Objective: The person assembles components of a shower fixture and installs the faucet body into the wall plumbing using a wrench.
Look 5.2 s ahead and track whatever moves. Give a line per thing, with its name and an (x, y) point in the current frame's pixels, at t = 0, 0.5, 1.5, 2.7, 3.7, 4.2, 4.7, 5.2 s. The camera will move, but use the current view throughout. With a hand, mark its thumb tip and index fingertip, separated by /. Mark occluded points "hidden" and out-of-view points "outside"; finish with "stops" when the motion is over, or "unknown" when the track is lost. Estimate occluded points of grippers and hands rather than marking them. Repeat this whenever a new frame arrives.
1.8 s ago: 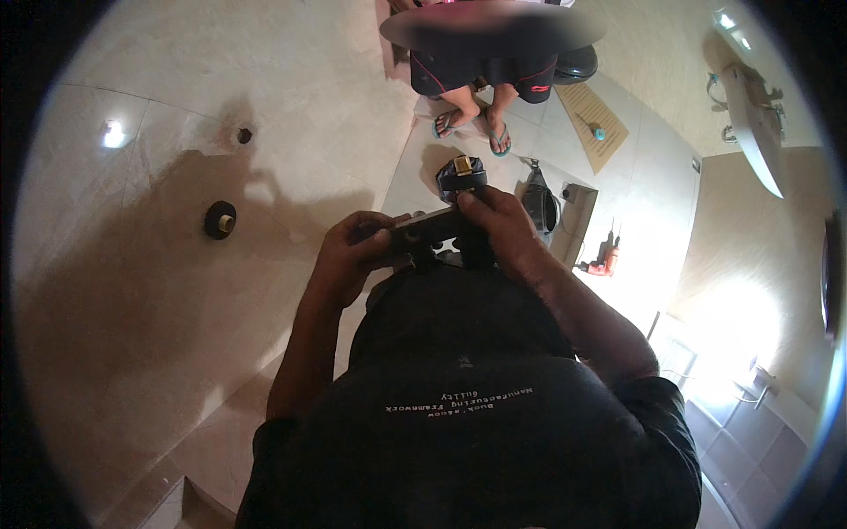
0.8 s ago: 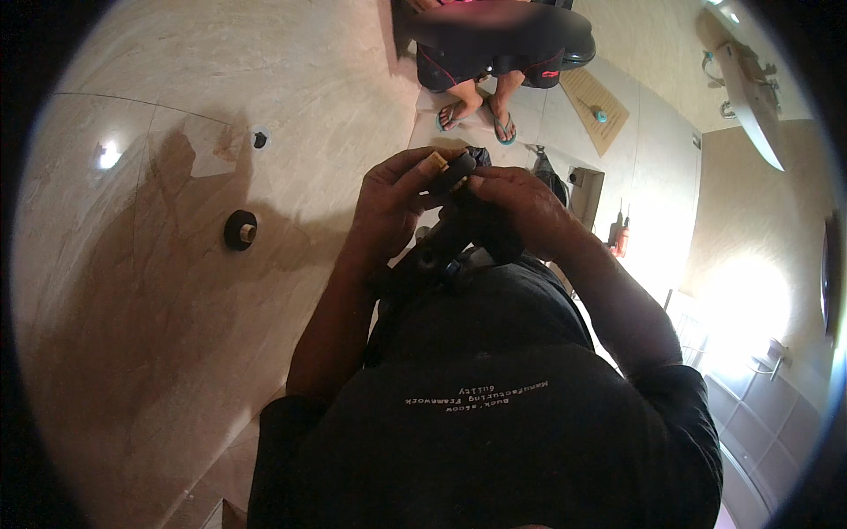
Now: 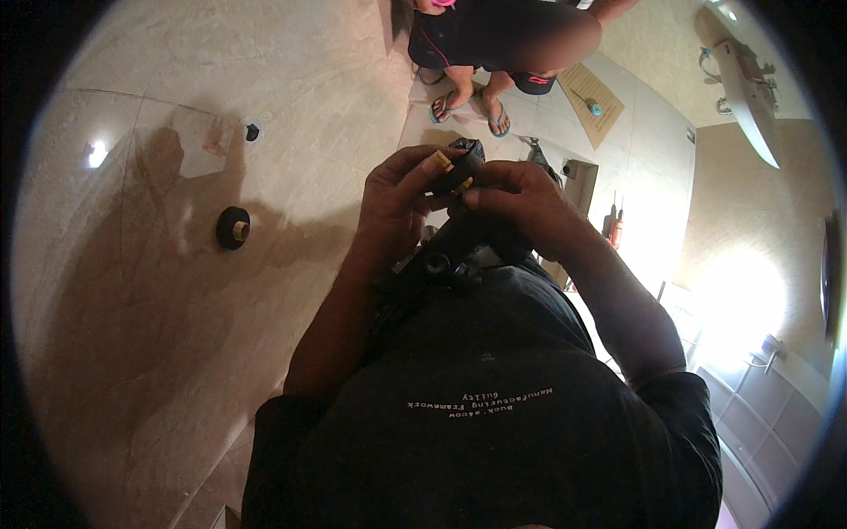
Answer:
black shower faucet body: (447, 249) (448, 254) (461, 282) (476, 311) (463, 277) (462, 278) (468, 282) (477, 281)
brass connector with round black flange: (455, 172) (437, 161) (448, 172) (472, 199) (459, 185) (442, 180) (459, 182) (475, 179)
chrome coupling nut: hidden (472, 199) (521, 255) (539, 289) (521, 247) (519, 245) (528, 257) (542, 252)
left hand: (434, 156)/(448, 152) (412, 155)/(447, 151) (426, 162)/(443, 156) (444, 180)/(458, 172) (432, 174)/(458, 175) (413, 169)/(454, 174) (421, 165)/(463, 174) (442, 158)/(475, 171)
right hand: (468, 199)/(460, 192) (486, 198)/(462, 199) (531, 269)/(527, 244) (540, 298)/(546, 293) (531, 261)/(527, 216) (528, 257)/(522, 211) (544, 262)/(541, 247) (549, 252)/(553, 243)

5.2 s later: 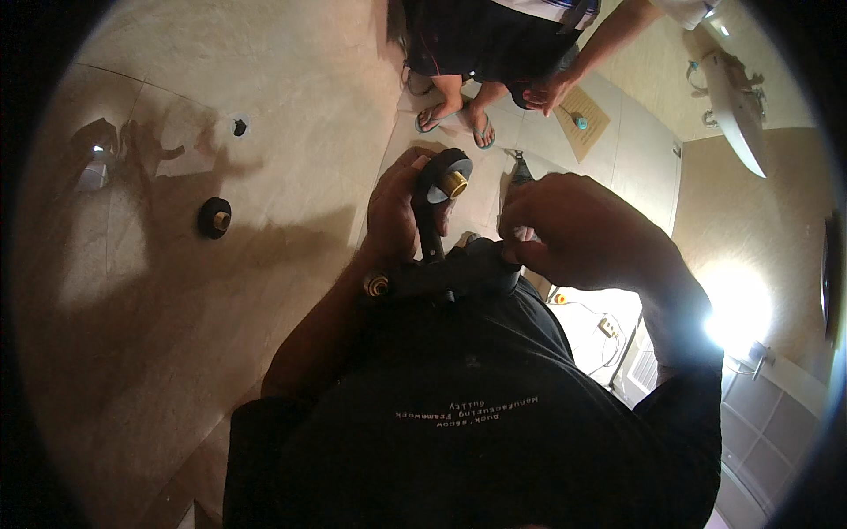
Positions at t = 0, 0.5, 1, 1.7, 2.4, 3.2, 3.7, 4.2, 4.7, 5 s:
brass connector with round black flange: (446, 176) (440, 177) (434, 175) (443, 168) (445, 167) (451, 168) (446, 166) (451, 165) (431, 165) (432, 162)
chrome coupling nut: (511, 246) (498, 235) (492, 193) (462, 184) (465, 185) (506, 241) (506, 243) (509, 246) (497, 237) (498, 233)
left hand: (414, 154)/(447, 169) (409, 153)/(439, 171) (406, 151)/(437, 168) (417, 153)/(441, 161) (422, 152)/(438, 156) (423, 146)/(443, 156) (422, 146)/(440, 154) (427, 147)/(443, 154) (402, 148)/(425, 155) (402, 144)/(425, 151)
right hand: (518, 245)/(522, 237) (516, 232)/(518, 224) (500, 193)/(489, 180) (470, 196)/(469, 175) (467, 196)/(468, 173) (519, 248)/(520, 240) (528, 239)/(521, 234) (521, 243)/(503, 213) (511, 247)/(503, 241) (514, 241)/(504, 224)

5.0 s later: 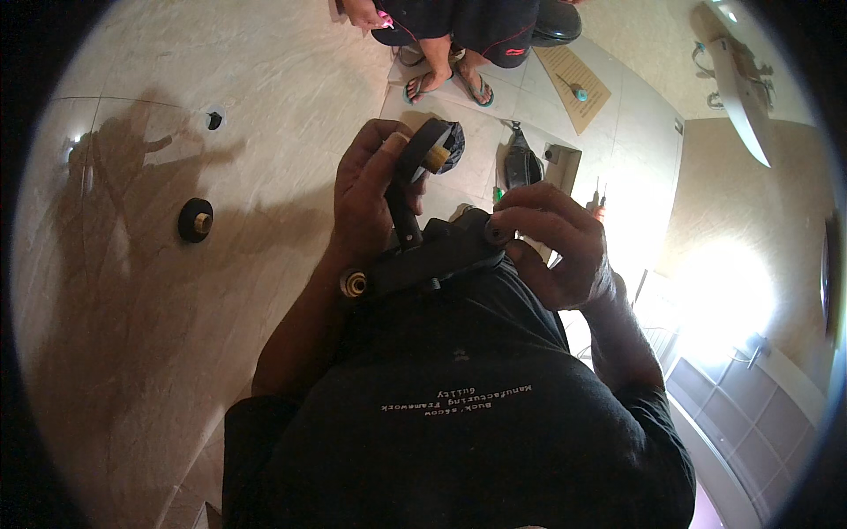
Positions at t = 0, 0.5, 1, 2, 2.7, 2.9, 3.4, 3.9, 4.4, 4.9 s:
black shower faucet body: (429, 261) (423, 254) (412, 244) (407, 238) (419, 232) (426, 241) (438, 249) (430, 243) (427, 241) (445, 243)
brass connector with round black flange: (423, 151) (422, 149) (445, 170) (441, 164) (442, 135) (447, 138) (470, 151) (439, 140) (427, 140) (444, 138)
chrome coupling nut: (498, 231) (493, 225) (471, 201) (456, 183) (475, 190) (480, 194) (492, 199) (479, 148) (471, 138) (473, 139)
left hand: (389, 131)/(416, 138) (387, 129)/(412, 134) (418, 175)/(428, 145) (423, 149)/(432, 143) (417, 117)/(439, 129) (428, 124)/(448, 134) (457, 135)/(475, 141) (430, 131)/(451, 140) (412, 134)/(436, 146) (435, 128)/(452, 139)
right hand: (515, 238)/(504, 223) (486, 255)/(476, 205) (479, 220)/(458, 185) (460, 198)/(453, 201) (478, 211)/(481, 189) (488, 204)/(487, 176) (499, 209)/(497, 207) (496, 151)/(485, 142) (480, 147)/(467, 131) (478, 152)/(474, 128)

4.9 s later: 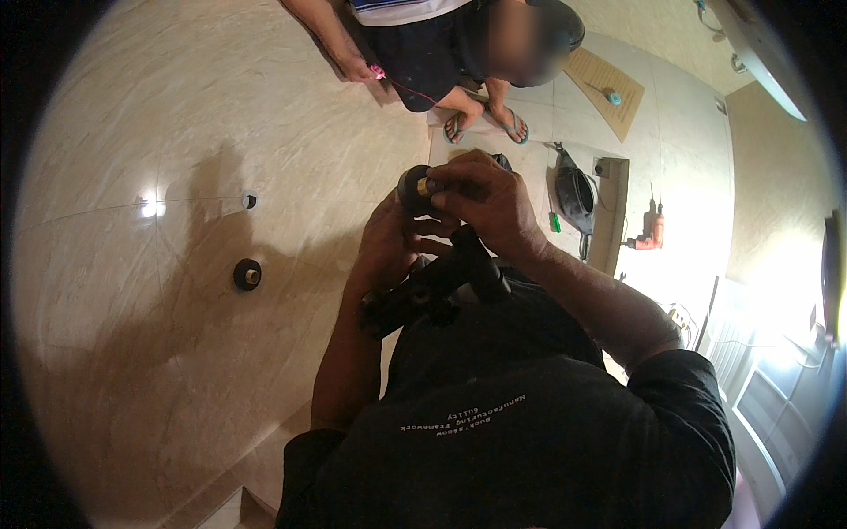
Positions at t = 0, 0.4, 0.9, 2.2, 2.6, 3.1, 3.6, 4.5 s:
black shower faucet body: (434, 283) (433, 281) (429, 276) (416, 271) (420, 265) (416, 265) (420, 264) (424, 272)
brass connector with round black flange: (420, 190) (420, 187) (421, 185) (408, 177) (408, 179) (400, 179) (406, 177) (418, 183)
chrome coupling nut: (434, 188) (434, 186) (434, 185) (416, 176) (416, 173) (406, 175) (418, 174) (441, 176)
left hand: (404, 185)/(432, 188) (402, 183)/(428, 184) (408, 184)/(431, 179) (397, 181)/(421, 178) (404, 179)/(427, 180) (388, 181)/(413, 179) (397, 174)/(417, 170) (407, 185)/(427, 183)
right hand: (439, 199)/(435, 178) (441, 192)/(438, 178) (448, 190)/(437, 178) (426, 185)/(420, 170) (416, 178)/(422, 164) (441, 176)/(433, 170) (425, 181)/(424, 172) (445, 184)/(443, 169)

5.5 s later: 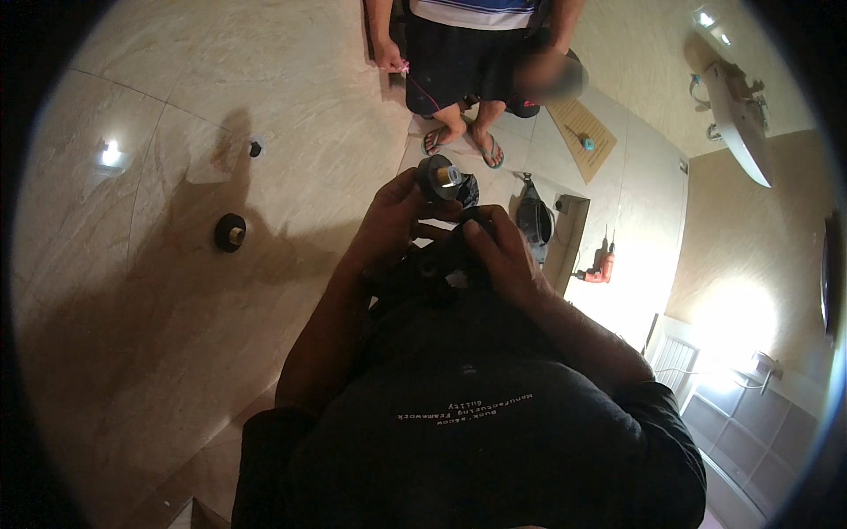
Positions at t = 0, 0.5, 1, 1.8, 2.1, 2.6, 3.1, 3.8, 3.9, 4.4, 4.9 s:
black shower faucet body: (434, 262) (431, 260) (424, 254) (423, 243) (424, 243) (433, 249) (453, 232) (483, 169) (493, 174) (509, 196) (523, 233)
brass connector with round black flange: (437, 179) (431, 179) (423, 174) (424, 165) (425, 165) (425, 161) (341, 189) (338, 236) (346, 245) (391, 239) (444, 250)
chrome coupling nut: (453, 175) (446, 173) (439, 168) (439, 159) (439, 158) (436, 153) (345, 180) (343, 227) (351, 236) (399, 234) (453, 252)
left hand: (427, 176)/(444, 178) (429, 183)/(438, 178) (417, 175)/(430, 170) (418, 164)/(431, 163) (418, 164)/(431, 161) (411, 159)/(430, 162) (335, 196)/(354, 189) (338, 243)/(344, 237) (344, 252)/(351, 248) (388, 243)/(394, 241) (437, 251)/(444, 254)
right hand: (471, 225)/(472, 221) (463, 222)/(464, 219) (457, 215)/(457, 212) (457, 204)/(457, 204) (457, 205)/(455, 205) (465, 202)/(457, 210) (505, 188)/(484, 189) (526, 148)/(512, 158) (536, 155)/(522, 166) (545, 177)/(532, 186) (563, 211)/(545, 215)

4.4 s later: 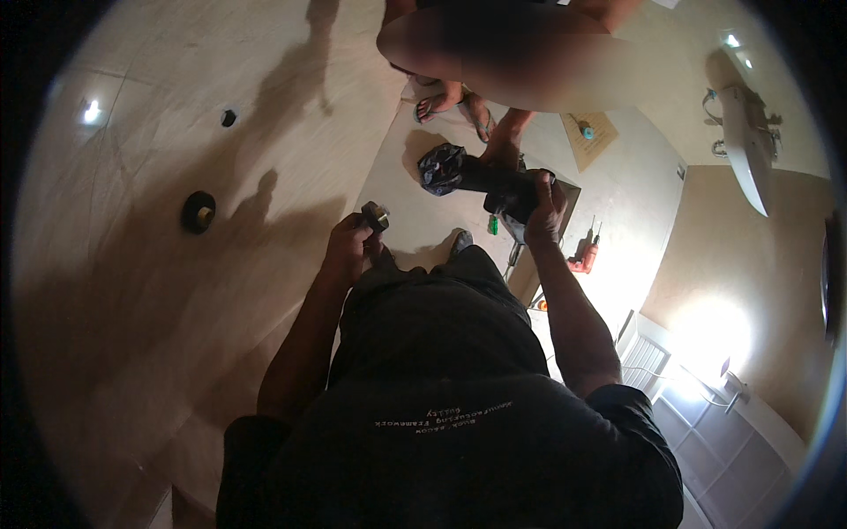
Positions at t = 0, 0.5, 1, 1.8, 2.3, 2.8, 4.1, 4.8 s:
black shower faucet body: (506, 185) (515, 227) (534, 246) (498, 246) (420, 227) (426, 272) (420, 246) (394, 226)
brass connector with round black flange: (373, 218) (428, 231) (442, 249) (401, 252) (411, 259) (423, 291) (409, 263) (383, 250)
chrome coupling nut: (383, 213) (437, 234) hidden hidden (418, 254) hidden hidden hidden
chrome coupling nut: hidden hidden hidden hidden hidden hidden (414, 210) (358, 204)
left hand: (370, 222)/(376, 221) (421, 231)/(428, 236) (437, 245)/(441, 223) (399, 227)/(416, 236) (405, 236)/(410, 237) (409, 272)/(420, 274) (408, 240)/(410, 241) (381, 217)/(382, 209)
right hand: (548, 172)/(531, 178) (561, 211)/(540, 211) (584, 232)/(561, 229) (535, 218)/(519, 223) (438, 197)/(438, 203) (441, 266)/(438, 256) (419, 208)/(419, 206) (366, 201)/(360, 195)

